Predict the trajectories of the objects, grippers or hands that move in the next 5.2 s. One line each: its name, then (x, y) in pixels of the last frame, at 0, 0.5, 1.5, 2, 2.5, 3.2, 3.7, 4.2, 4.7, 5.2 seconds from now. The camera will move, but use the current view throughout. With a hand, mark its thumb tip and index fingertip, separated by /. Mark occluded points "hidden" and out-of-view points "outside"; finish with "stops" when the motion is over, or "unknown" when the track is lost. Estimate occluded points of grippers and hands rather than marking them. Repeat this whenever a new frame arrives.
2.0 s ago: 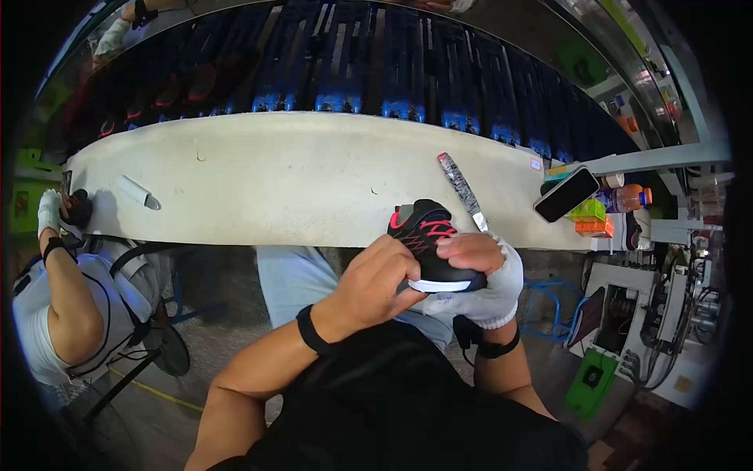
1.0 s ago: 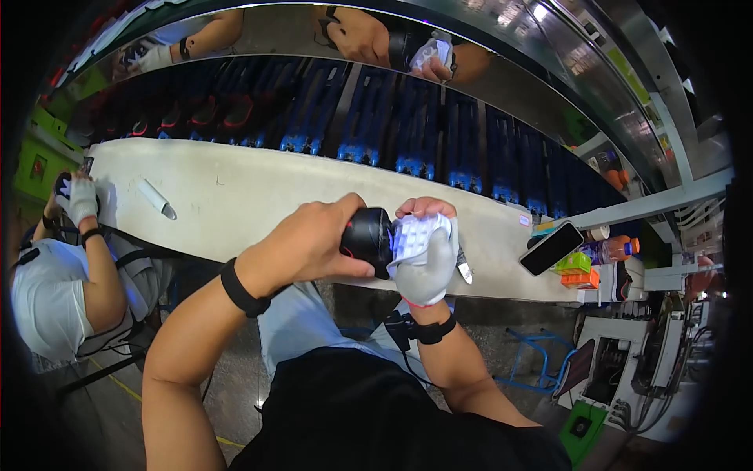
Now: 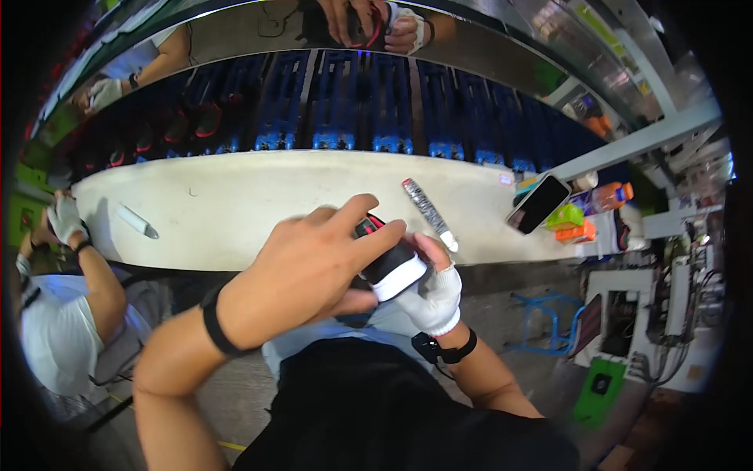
black and red sneaker with white sole: (386, 259) (312, 266) (327, 265) (379, 274) hidden hidden hidden hidden hidden hidden
black sneaker upper with red laces: (208, 118) (208, 118) (208, 118) (208, 118) (208, 118) (244, 109) (250, 234) (294, 267) (216, 292) (231, 295)
white shoe sole: hidden hidden hidden outside outside outside outside outside (316, 306) (266, 327)
left hand: (360, 297)/(386, 236) (305, 310)/(305, 245) (324, 302)/(305, 227) (271, 229)/(271, 216) (283, 227)/(281, 227) (264, 123)/(250, 99) (263, 228)/(267, 204) (321, 241)/(327, 205) (262, 302)/(242, 283) (286, 329)/(258, 315)
right hand: (387, 293)/(413, 233) (327, 305)/(341, 289) (357, 277)/(351, 223) (365, 310)/(415, 245) unknown

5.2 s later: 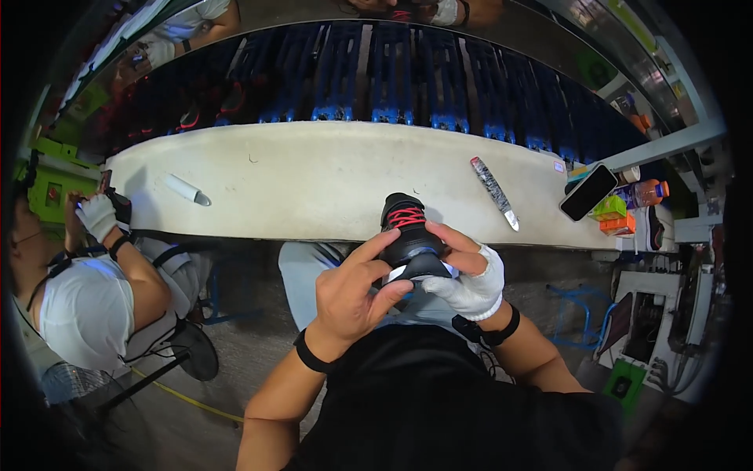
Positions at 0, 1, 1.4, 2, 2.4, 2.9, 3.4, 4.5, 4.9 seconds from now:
black sneaker upper with red laces: (408, 232) (395, 232) (373, 235) (369, 247) (409, 238) (397, 239) (339, 262) (398, 178) (411, 226)
white shoe sole: (418, 271) (372, 276) (353, 273) (371, 270) (433, 268) (430, 272) (391, 253) (429, 168) (443, 218)
left hand: (412, 281)/(383, 269) (384, 302)/(365, 223) (347, 288)/(324, 238) (354, 287)/(321, 221) (432, 272)/(416, 254) (427, 270)/(408, 251) (360, 265)/(355, 219) (424, 206)/(396, 156) (408, 247)/(417, 184)
right hand: (417, 286)/(442, 262) (375, 285)/(390, 266) (380, 277)/(396, 256) (376, 273)/(397, 256) (420, 295)/(440, 234) (429, 291)/(450, 252) (438, 187)/(417, 185) (457, 140)/(422, 131) (437, 215)/(436, 158)

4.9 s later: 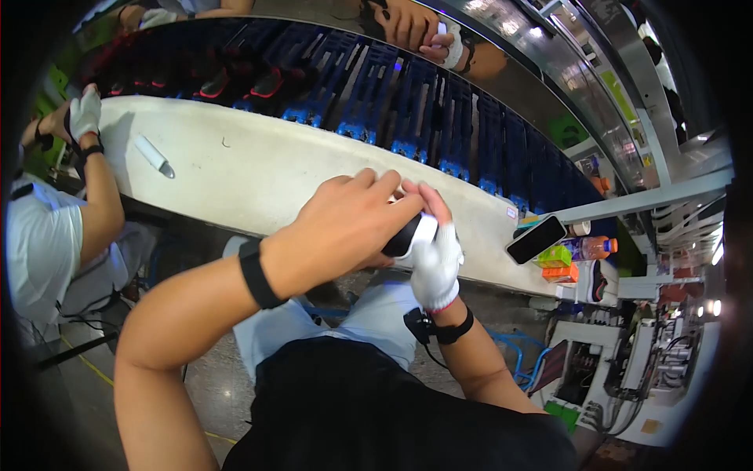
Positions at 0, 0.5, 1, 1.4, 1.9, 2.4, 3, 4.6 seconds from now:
black sneaker upper with red laces: (400, 233) (315, 244) (315, 244) (449, 187) hidden hidden hidden hidden
white shoe sole: (422, 234) (319, 275) (320, 269) (439, 234) hidden hidden hidden hidden
black sneaker upper with red laces: (273, 82) (273, 82) (273, 82) (273, 82) (273, 82) (283, 78) (278, 178) (335, 223)
white shoe sole: hidden hidden hidden outside outside outside outside (335, 276)
left hand: (380, 258)/(403, 202) (319, 291)/(302, 234) (314, 283)/(292, 238) (317, 237)/(289, 178) (312, 192)/(304, 184) (296, 102)/(296, 82) (286, 171)/(291, 152) (326, 288)/(297, 272)
right hand: (414, 233)/(421, 184) (337, 276)/(355, 236) (349, 267)/(365, 227) (501, 258)/(535, 203) outside outside outside (330, 296)/(359, 278)

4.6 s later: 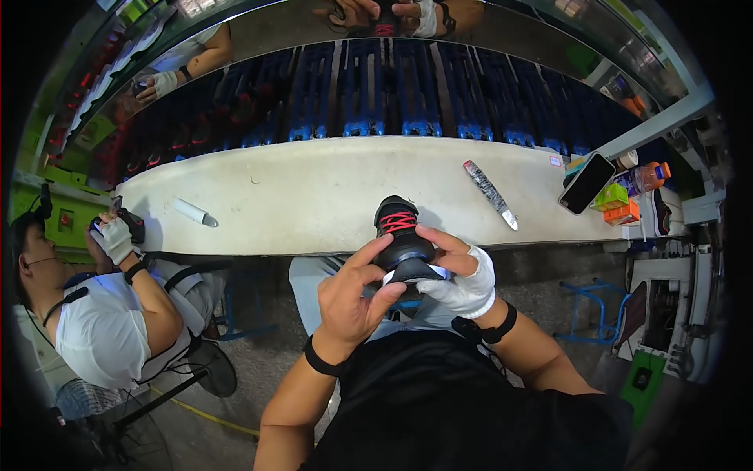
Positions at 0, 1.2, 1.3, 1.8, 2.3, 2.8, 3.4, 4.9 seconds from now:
black sneaker upper with red laces: (402, 233) (358, 241) (352, 246) (342, 251) (405, 245) (391, 244) (377, 255) (327, 211)
white shoe sole: (414, 273) (355, 271) (349, 275) (355, 270) (407, 280) (395, 280) (369, 290) (391, 194)
left hand: (409, 283)/(380, 276) (342, 289)/(328, 236) (331, 291)/(319, 240) (340, 285)/(302, 232) (399, 291)/(386, 251) (426, 292)/(408, 282) (374, 280)/(372, 255) (355, 229)/(336, 185)
right hand: (414, 289)/(437, 266) (380, 280)/(393, 259) (371, 279)/(390, 260) (363, 276)/(369, 252) (405, 295)/(415, 229) (422, 310)/(434, 250) (425, 298)/(436, 276) (399, 148)/(397, 140)

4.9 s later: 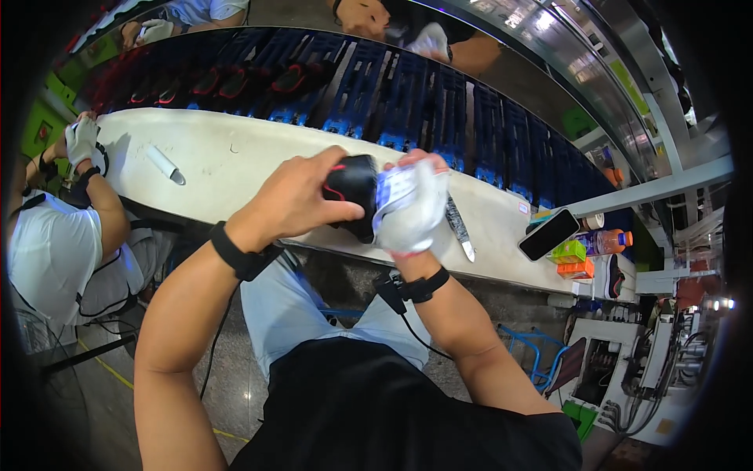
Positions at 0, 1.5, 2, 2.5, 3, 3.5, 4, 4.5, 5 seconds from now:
black sneaker upper with red laces: (352, 192) (398, 251) (330, 247) (314, 252) (320, 263) (439, 242) (608, 201) hidden hidden
white shoe sole: (395, 198) (420, 253) (315, 280) (314, 281) (323, 296) (423, 282) (560, 231) hidden hidden
black sneaker upper with red laces: (294, 79) (294, 79) (294, 79) (294, 79) (294, 79) (294, 79) (335, 69) (279, 181) (310, 258)
left hand: (354, 219)/(347, 175) (378, 272)/(402, 227) (312, 298)/(309, 238) (291, 298)/(297, 245) (297, 305)/(315, 262) (347, 123)/(348, 77) (335, 92)/(331, 60) (305, 205)/(314, 166) (353, 258)/(360, 224)
right hand: (416, 161)/(415, 153) (403, 246)/(406, 199) (340, 281)/(357, 265) (335, 283)/(344, 250) (333, 238)/(324, 225) (389, 315)/(448, 252) (637, 327)/(629, 200) outside outside

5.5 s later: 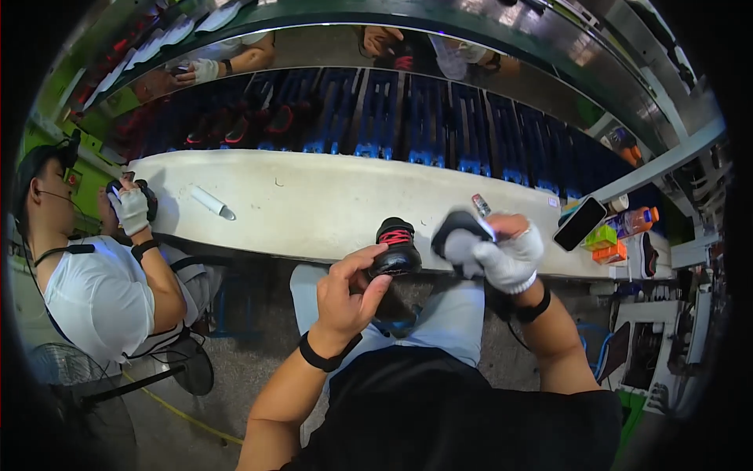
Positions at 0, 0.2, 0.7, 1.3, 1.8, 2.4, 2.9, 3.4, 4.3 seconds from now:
black sneaker upper with red laces: (397, 247) (403, 254) (406, 259) (374, 263) (355, 269) (351, 276) (439, 262) (440, 264) (384, 276)
white shoe sole: (462, 244) (427, 292) (417, 288) (380, 289) (368, 287) (375, 291) (444, 288) (449, 294) (407, 288)
left hand: (390, 277)/(380, 261) (399, 289)/(383, 285) (413, 299)/(386, 291) (393, 300)/(377, 235) (361, 302)/(347, 251) (355, 302)/(326, 254) (429, 305)/(425, 274) (436, 310)/(432, 295) (361, 290)/(366, 253)
right hand: (467, 261)/(476, 231) (437, 304)/(444, 281) (417, 308)/(434, 289) (375, 304)/(393, 287) (386, 296)/(406, 281) (379, 296)/(391, 279) (432, 334)/(453, 269) (431, 321)/(454, 266) (452, 235)/(428, 240)

